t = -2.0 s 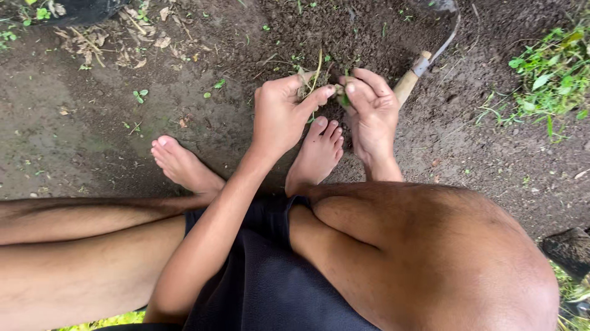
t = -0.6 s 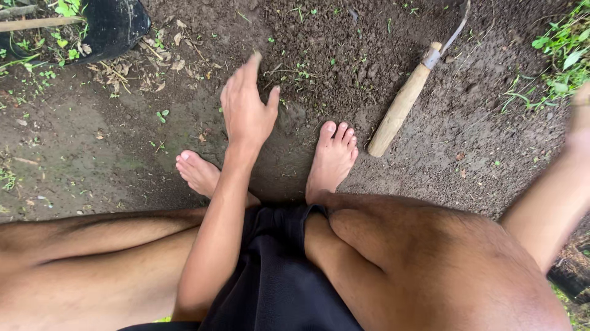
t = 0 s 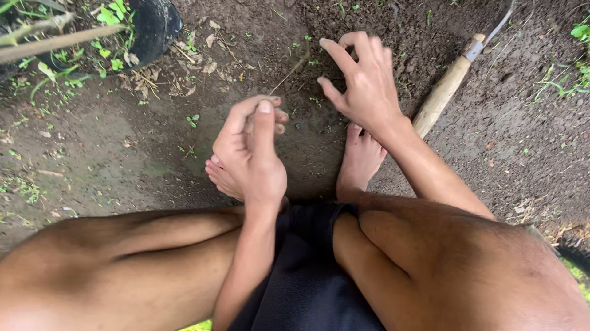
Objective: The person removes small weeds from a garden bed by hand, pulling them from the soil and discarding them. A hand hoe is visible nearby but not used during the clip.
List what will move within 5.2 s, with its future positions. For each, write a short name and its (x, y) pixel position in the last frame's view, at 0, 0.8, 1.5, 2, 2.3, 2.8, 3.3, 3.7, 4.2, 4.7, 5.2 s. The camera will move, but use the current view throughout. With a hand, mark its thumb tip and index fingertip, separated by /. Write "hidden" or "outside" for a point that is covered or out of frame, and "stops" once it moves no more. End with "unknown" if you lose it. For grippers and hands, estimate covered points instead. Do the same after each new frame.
small bunch of thin weeds and roots: (279, 85) (256, 95) (368, 137) (361, 136) (362, 124) (366, 135) (358, 110) (383, 111) (475, 105) (506, 113) (526, 127)
left hand: (263, 106)/(271, 99) (247, 113)/(261, 103) (364, 147)/(365, 134) (356, 135)/(359, 117) (355, 129)/(362, 112) (356, 140)/(358, 129) (362, 132)/(360, 118) (352, 131)/(363, 104) (375, 181)/(356, 113) (212, 166)/(248, 114) (348, 165)/(348, 154)
right hand: (323, 81)/(326, 45) (313, 56)/(314, 54) (374, 139)/(374, 128) (358, 152)/(375, 130) (353, 134)/(371, 116) (371, 137)/(379, 109) (361, 116)/(352, 93) (394, 100)/(374, 104) (494, 89)/(472, 92) (532, 106)/(502, 119) (554, 119)/(527, 130)

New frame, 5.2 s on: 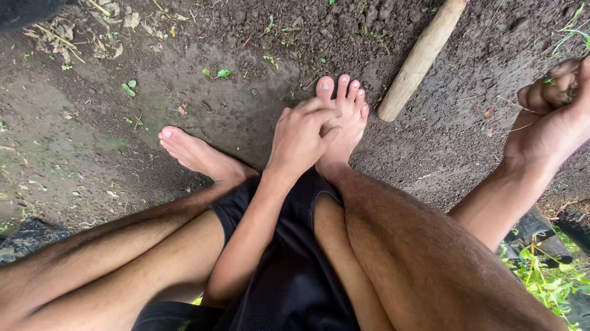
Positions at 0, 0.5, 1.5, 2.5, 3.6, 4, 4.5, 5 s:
bunch of leafy weed seedlings: hidden hidden hidden (330, 14) (332, 14) (379, 2) (335, 7) outside
left hand: (337, 130)/(337, 117) (327, 103)/(321, 103) (262, 49)/(281, 18) (273, 44)/(234, 15) (331, 62)/(323, 26) (319, 53)/(313, 37) (316, 52)/(313, 42) (321, 53)/(317, 43)
right hand: outside/(554, 87) outside (354, 36)/(358, 9) (370, 4)/outside (344, 27)/(345, 12) (390, 13)/outside (339, 24)/(339, 7) (323, 7)/outside

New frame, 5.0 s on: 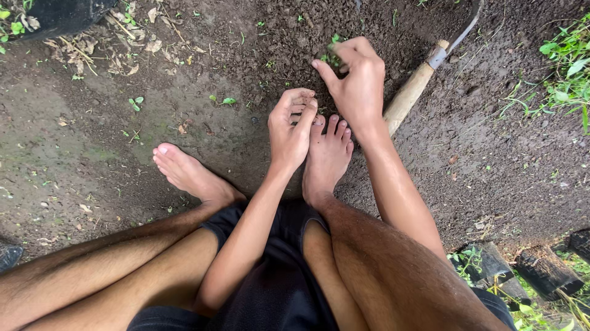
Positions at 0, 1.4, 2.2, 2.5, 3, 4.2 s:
bunch of leafy weed seedlings: (334, 48) (388, 21) (387, 70) (384, 76) (364, 84) (351, 89)
left hand: (314, 103)/(311, 94) (353, 63)/(358, 17) (286, 56)/(276, 36) (296, 54)/(295, 45) (314, 69)/(313, 62) (335, 115)/(334, 94)
right hand: (319, 67)/(329, 49) (377, 35)/(378, 28) (382, 80)/(388, 70) (378, 90)/(382, 81) (358, 102)/(363, 90) (339, 111)/(351, 88)

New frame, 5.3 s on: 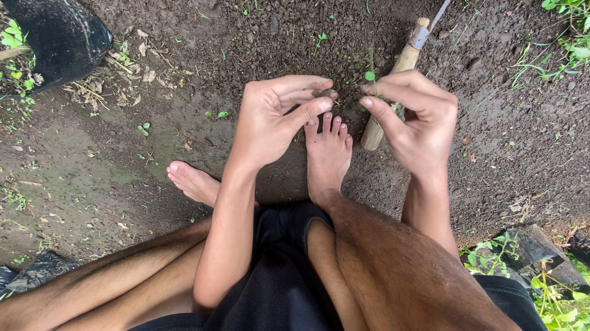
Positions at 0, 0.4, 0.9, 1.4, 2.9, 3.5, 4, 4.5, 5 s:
hand hoe with wooden handle: (408, 55) (408, 55) (408, 55) (408, 55) (392, 66) (448, 50) (450, 40) stops
bunch of leafy weed seedlings: (370, 81) (339, 84) (336, 80) (427, 83) hidden hidden hidden hidden hidden
left hand: (326, 102)/(330, 80) (327, 90)/(328, 74) (322, 86)/(320, 62) (308, 86)/(309, 60) (269, 85)/(262, 76) (268, 90)/(264, 76) (299, 63)/(273, 38) (287, 49)/(278, 9) (268, 39)/(264, 14)
right hand: (360, 95)/(362, 87) (344, 103)/(348, 86) (340, 96)/(345, 87) (431, 100)/(440, 84) (370, 104)/(399, 60) (415, 83)/(463, 44) (318, 52)/(342, 6) (371, 7)/outside (358, 17)/outside

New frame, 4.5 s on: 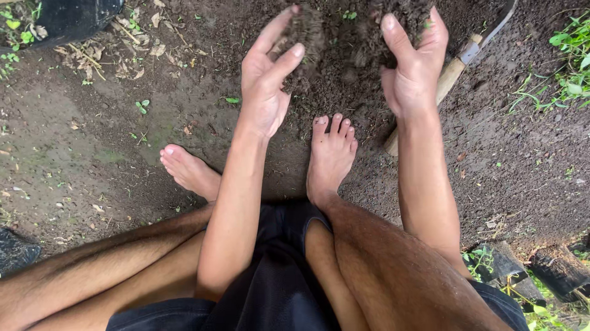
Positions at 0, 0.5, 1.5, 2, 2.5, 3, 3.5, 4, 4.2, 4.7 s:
tiny weed sprigs: hidden hidden (356, 64) (351, 88) (344, 91) (337, 95) hidden hidden hidden hidden
left hand: (301, 52)/(295, 10) (281, 38)/(280, 13) (321, 81)/(308, 44) (341, 95)/(344, 84) (296, 63)/(296, 55) (328, 94)/(338, 90) (254, 83)/(253, 61) (310, 118)/(293, 96) (313, 114)/(296, 92) (327, 92)/(307, 47)
right hand: (386, 24)/(398, 2) (369, 31)/(369, 8) (364, 66)/(371, 46) (357, 89)/(368, 67) (391, 78)/(405, 62) (338, 102)/(344, 79) outside (313, 118)/(303, 93) (367, 79)/(360, 51) (344, 63)/(354, 27)

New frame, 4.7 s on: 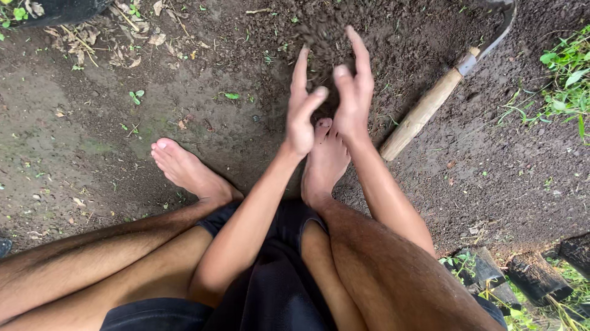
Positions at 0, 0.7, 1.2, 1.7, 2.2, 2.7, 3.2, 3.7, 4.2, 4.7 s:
small weed bits with muddy roots: hidden hidden hidden (286, 60) (299, 79) (307, 85) (307, 83) (349, 105) (349, 106) (367, 105)
left hand: (324, 96)/(306, 50) (271, 63)/(265, 48) (303, 103)/(294, 86) (285, 71)/(283, 64) (302, 85)/(302, 80) (307, 89)/(305, 79) (307, 89)/(304, 80) (341, 113)/(343, 100) (335, 121)/(339, 80) (340, 128)/(340, 72)
right hand: (341, 68)/(352, 34) (372, 60)/(370, 48) (380, 60)/(384, 51) (367, 76)/(378, 51) (386, 89)/(390, 83) (368, 94)/(370, 86) (373, 89)/(383, 83) (353, 113)/(357, 102) (350, 114)/(353, 103) (366, 115)/(367, 105)

